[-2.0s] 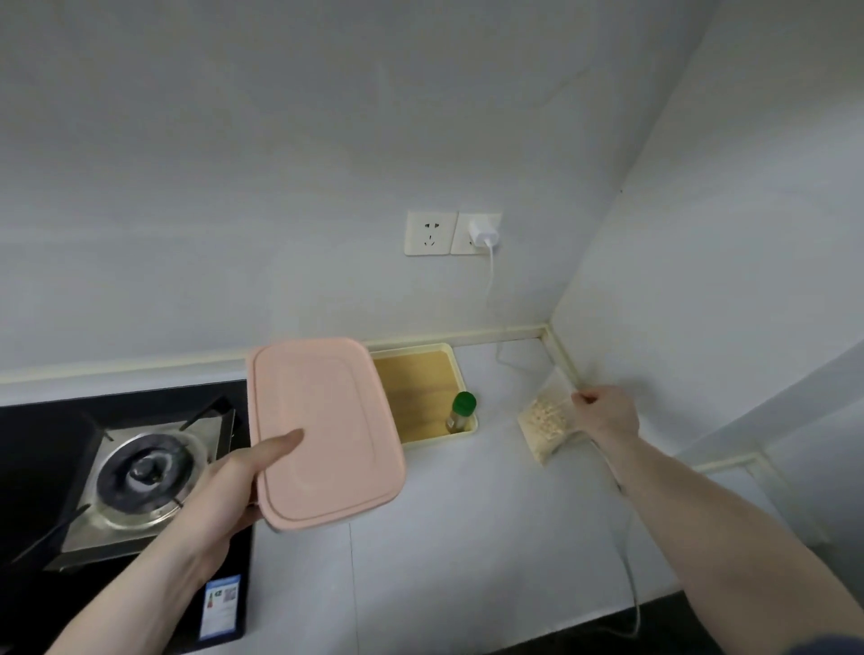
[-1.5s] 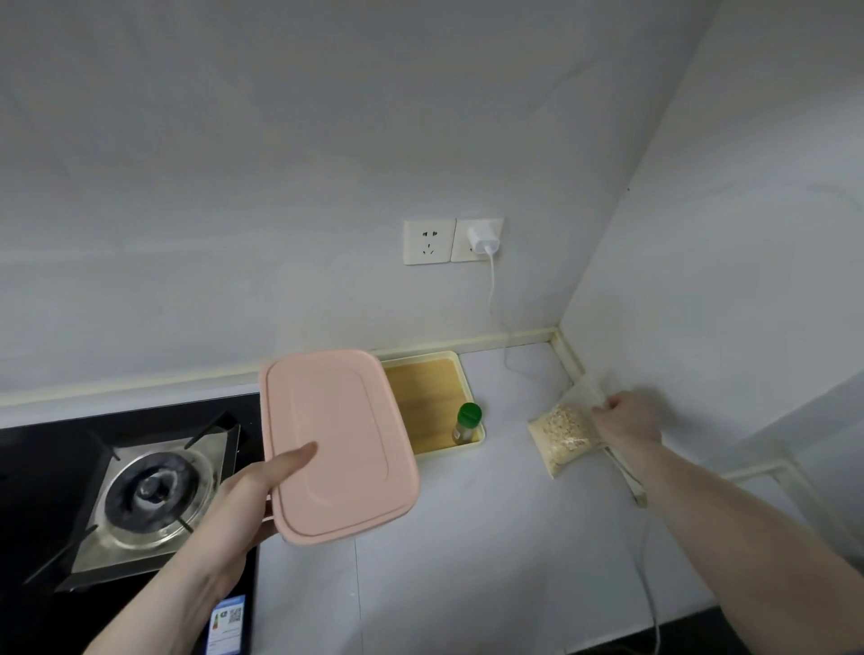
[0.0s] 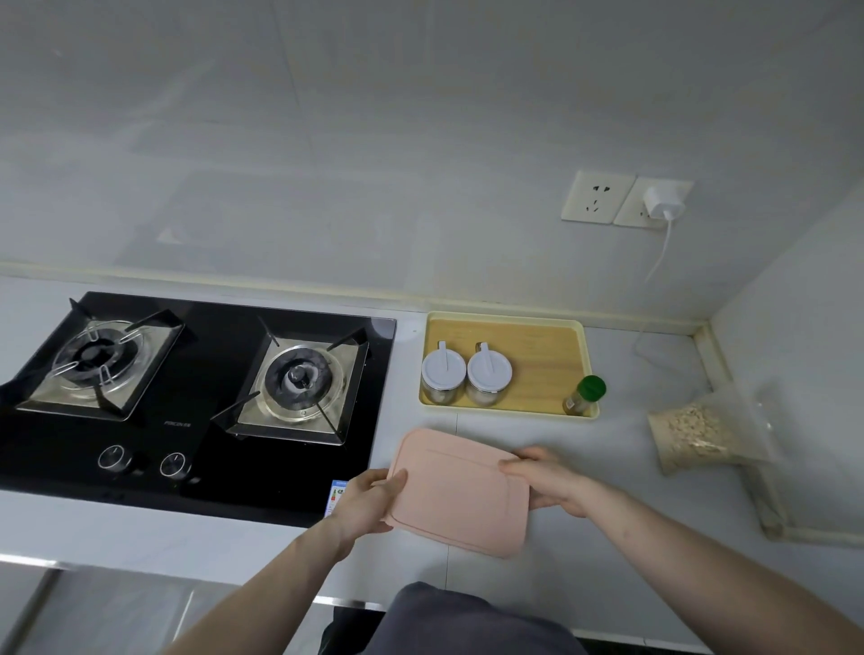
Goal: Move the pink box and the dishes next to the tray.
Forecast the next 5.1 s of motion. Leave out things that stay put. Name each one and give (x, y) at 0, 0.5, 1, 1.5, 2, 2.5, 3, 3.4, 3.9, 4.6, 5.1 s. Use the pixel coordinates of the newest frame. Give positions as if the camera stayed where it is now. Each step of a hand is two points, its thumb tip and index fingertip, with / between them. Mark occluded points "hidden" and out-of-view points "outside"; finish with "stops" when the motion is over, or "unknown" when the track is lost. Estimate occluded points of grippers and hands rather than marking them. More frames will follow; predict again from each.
pink lidded box: (458, 492) (454, 470) (455, 450) (461, 442) stops
left hand: (405, 470)/(400, 477) (403, 470)/(404, 460) (411, 457)/(411, 449) (169, 502)/(186, 458) outside outside outside outside outside outside outside
right hand: (500, 469)/(501, 463) (515, 466)/(519, 472) (510, 440)/(513, 437) (271, 461)/(263, 431) outside outside outside outside outside outside outside

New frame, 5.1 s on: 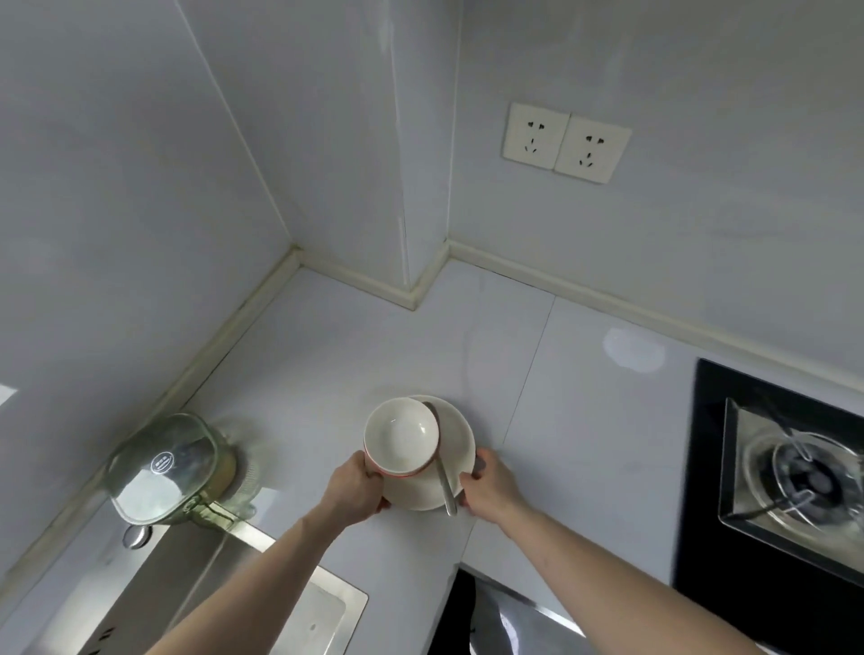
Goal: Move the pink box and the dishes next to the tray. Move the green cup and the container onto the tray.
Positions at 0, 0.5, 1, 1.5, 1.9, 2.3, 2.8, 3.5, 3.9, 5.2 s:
white plate with stacked bowls and spoon: (416, 450) (567, 499) outside outside outside outside outside outside outside outside
left hand: (369, 472)/(380, 468) (509, 514)/(515, 514) outside outside outside outside outside outside outside outside
right hand: (464, 477)/(462, 462) (639, 556)/(627, 521) outside outside outside outside outside outside outside outside

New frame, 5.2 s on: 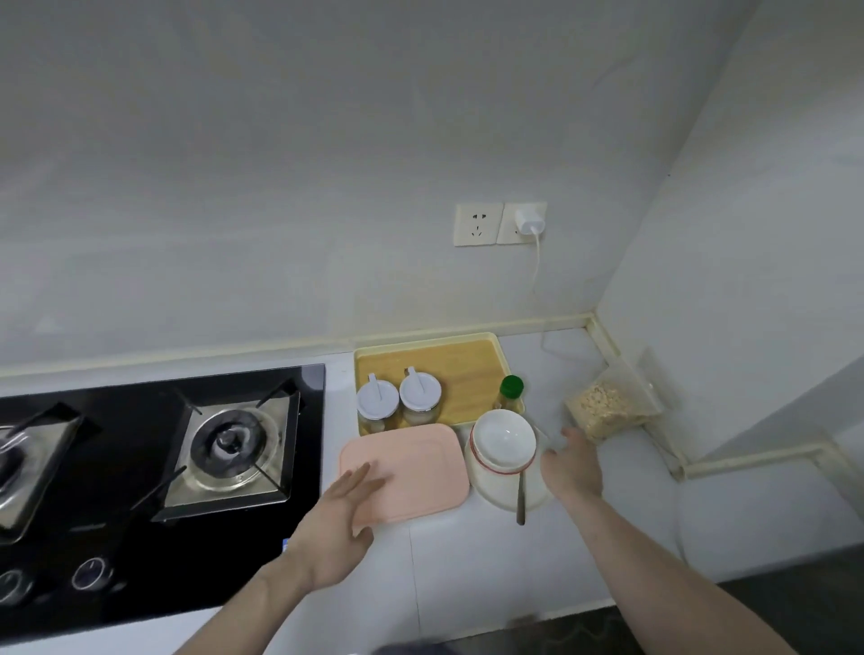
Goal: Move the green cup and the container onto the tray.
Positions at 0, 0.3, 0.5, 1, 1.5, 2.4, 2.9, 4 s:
left hand: (365, 525)/(385, 472) (244, 563)/(257, 503) (73, 638)/(75, 572) outside unknown
right hand: (552, 453)/(562, 433) (383, 414)/(381, 384) (190, 488)/(175, 455) outside outside unknown

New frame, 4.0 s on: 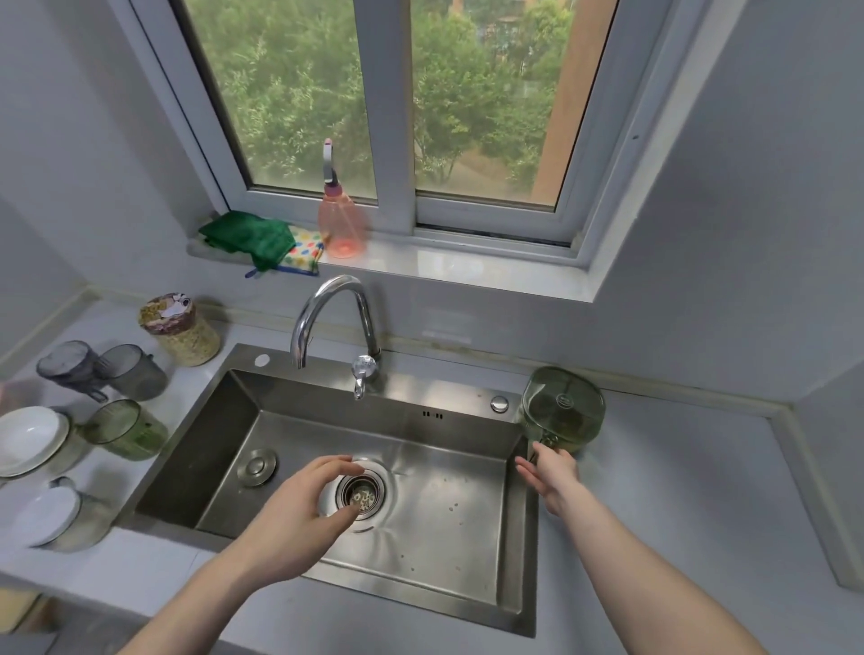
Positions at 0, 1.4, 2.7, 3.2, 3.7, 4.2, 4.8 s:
green lidded container with handle: (562, 408) (269, 459) (226, 470) outside outside hidden hidden
green ribbed cup: (126, 429) (126, 429) (135, 422) (259, 547) outside hidden hidden
left hand: (356, 504)/(366, 475) (93, 552)/(101, 516) (89, 431)/(95, 431) (202, 574)/(192, 579) outside unknown
right hand: (532, 446)/(541, 445) (286, 520)/(299, 527) (213, 554)/(216, 563) outside outside unknown

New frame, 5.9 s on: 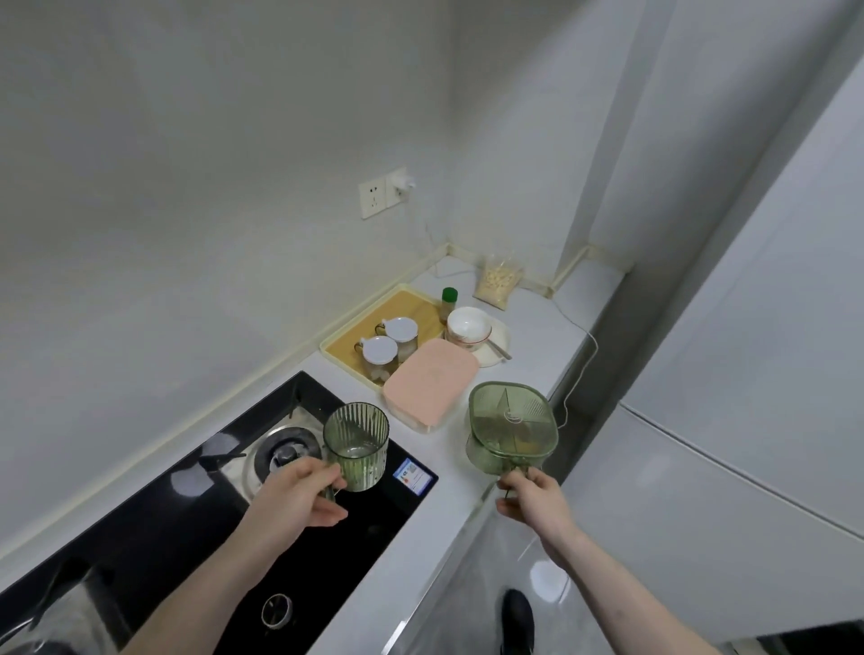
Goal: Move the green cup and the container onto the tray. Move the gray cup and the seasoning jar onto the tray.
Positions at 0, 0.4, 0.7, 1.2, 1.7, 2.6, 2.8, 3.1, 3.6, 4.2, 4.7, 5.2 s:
green lidded container with handle: (512, 427) (525, 389) (518, 383) (509, 385) (506, 389) (506, 389) (506, 389) (506, 389) (506, 389) (506, 389) (506, 389) hidden
green ribbed cup: (356, 444) (418, 381) (449, 357) (435, 373) (427, 400) (476, 331) (466, 304) (450, 281) (428, 280) (429, 305) (456, 292) hidden
left hand: (335, 466)/(342, 481) (388, 418)/(394, 426) (417, 402)/(424, 411) (405, 420)/(412, 431) (397, 441)/(406, 452) (428, 358)/(438, 374) (424, 326)/(427, 334) (399, 333)/(396, 328) (394, 368)/(390, 364) (402, 409)/(397, 404) (388, 531)/(376, 526) outside
right hand: (503, 480)/(509, 485) (518, 432)/(517, 434) (516, 422)/(518, 425) (501, 431)/(500, 427) (503, 443)/(504, 431) (476, 367)/(448, 315) (466, 340)/(434, 298) (444, 306)/(439, 276) (414, 292)/(427, 267) (405, 316)/(430, 307) (373, 392)/(353, 371) outside

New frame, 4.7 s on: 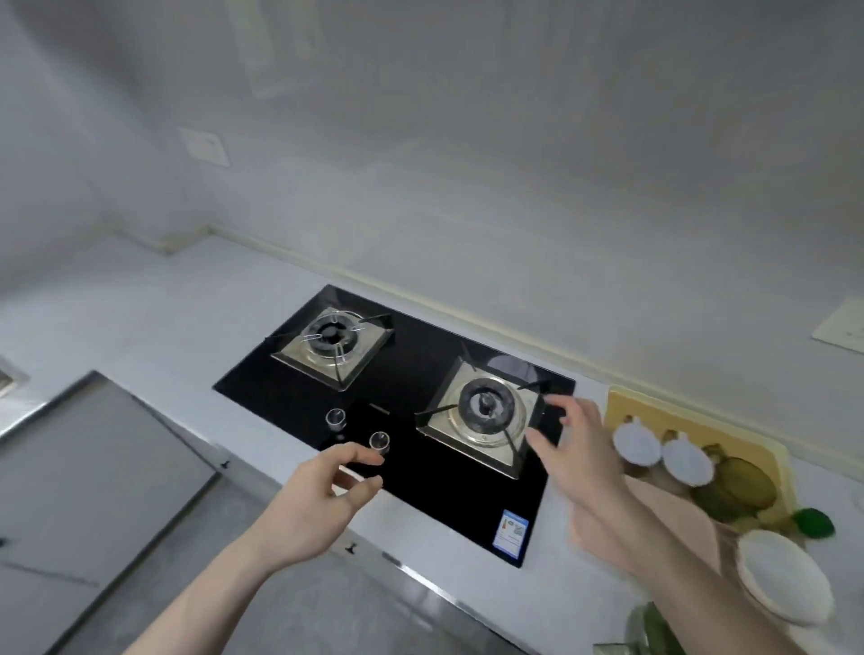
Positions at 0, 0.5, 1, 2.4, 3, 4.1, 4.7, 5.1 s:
left hand: (379, 475)/(382, 464) outside outside outside outside outside outside outside
right hand: (526, 429)/(540, 400) (89, 531)/(90, 481) outside outside outside outside outside outside

